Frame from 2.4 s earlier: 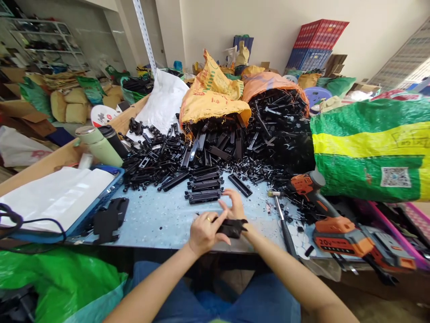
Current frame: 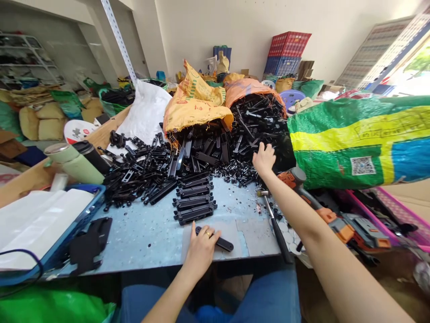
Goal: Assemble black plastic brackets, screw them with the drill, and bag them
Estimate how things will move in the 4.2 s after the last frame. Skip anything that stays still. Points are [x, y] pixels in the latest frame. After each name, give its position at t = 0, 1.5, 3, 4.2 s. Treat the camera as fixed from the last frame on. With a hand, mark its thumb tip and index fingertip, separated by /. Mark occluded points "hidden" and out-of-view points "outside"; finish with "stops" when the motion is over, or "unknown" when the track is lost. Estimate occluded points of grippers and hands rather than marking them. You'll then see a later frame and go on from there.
flat black bracket base: [216, 240] [206, 240] [214, 233] [214, 235]
short black bracket link: [204, 234] [213, 246] [205, 251] [205, 251]
long black bracket arm: hidden [233, 249] [248, 238] [248, 238]
left hand: [211, 241]/[222, 231] [229, 256]/[224, 234] [203, 194]/[202, 188] [199, 227]/[196, 231]
right hand: [257, 152]/[260, 147] [234, 254]/[239, 247] [238, 197]/[236, 195] [232, 234]/[230, 233]

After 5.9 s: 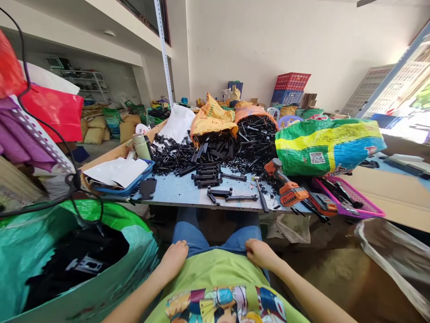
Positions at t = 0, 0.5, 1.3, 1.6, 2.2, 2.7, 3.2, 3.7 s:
short black bracket link: [213, 199] [213, 199] [213, 199] [213, 199] [212, 199] [211, 199] [226, 197] hidden
left hand: [180, 251]/[186, 251] [184, 242]/[186, 246] [197, 223]/[192, 222] [195, 220]/[191, 220] [215, 195]/[212, 201] [214, 196]/[211, 202] [230, 199]/[229, 190] [227, 194]/[225, 191]
right hand: [251, 254]/[248, 256] [246, 258]/[245, 259] [215, 225]/[218, 222] [257, 226]/[267, 227] [214, 189]/[210, 182] [211, 190]/[207, 186] [232, 198]/[230, 189] [234, 199]/[237, 197]

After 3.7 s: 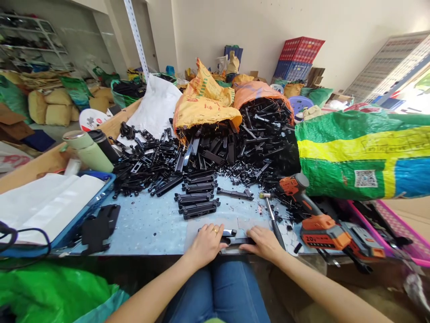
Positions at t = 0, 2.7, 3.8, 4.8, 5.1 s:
orange and grey cordless drill: [312, 209] [209, 168] [198, 183] [217, 187] [223, 188]
flat black bracket base: [218, 232] [197, 227] hidden hidden hidden
long black bracket arm: [238, 240] [202, 232] hidden hidden hidden
left hand: [229, 243]/[226, 231] [225, 200]/[214, 185] [222, 222]/[210, 201] [223, 221]/[215, 205] [219, 227]/[207, 204]
right hand: [240, 248]/[244, 236] [194, 171]/[201, 169] [196, 195]/[197, 194] unknown

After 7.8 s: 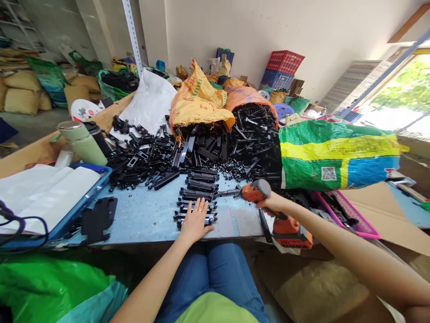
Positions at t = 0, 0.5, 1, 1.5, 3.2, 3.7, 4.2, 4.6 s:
orange and grey cordless drill: [274, 209] [288, 201] stops
open green woven sack: [57, 290] [57, 290] [57, 290] [57, 290] outside outside [28, 278] [28, 278]
batch of assembled black brackets: [198, 198] [198, 198] [199, 202] [197, 215] hidden hidden hidden hidden
left hand: [214, 226]/[209, 202] [214, 225]/[210, 204] [207, 233]/[205, 231] [192, 210]/[195, 210] unknown
right hand: [258, 206]/[256, 204] [276, 188]/[285, 188] [205, 181]/[201, 176] [196, 202]/[194, 193] [85, 290]/[94, 274] [72, 278]/[84, 283] [208, 208]/[210, 207] [239, 189]/[241, 178]

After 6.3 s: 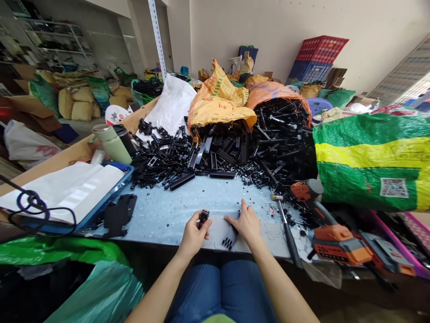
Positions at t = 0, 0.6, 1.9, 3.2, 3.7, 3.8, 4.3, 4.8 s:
short black bracket link: [202, 219] [221, 231] [215, 220] [215, 212] [214, 216] [215, 217] [220, 216] [218, 228]
flat black bracket base: [234, 228] [230, 229] [237, 229] [232, 228] [234, 222] [231, 217] [227, 222] [234, 224]
left hand: [210, 218]/[207, 212] [225, 232]/[227, 220] [217, 221]/[216, 215] [214, 211]/[219, 201] [217, 218]/[221, 208] [218, 219]/[222, 207] [219, 214]/[223, 205] [220, 220]/[220, 233]
right hand: [228, 216]/[243, 201] [225, 222]/[225, 228] [234, 218]/[231, 209] [231, 214]/[228, 202] [227, 218]/[223, 202] [225, 221]/[222, 203] [224, 221]/[225, 203] [235, 234]/[235, 212]

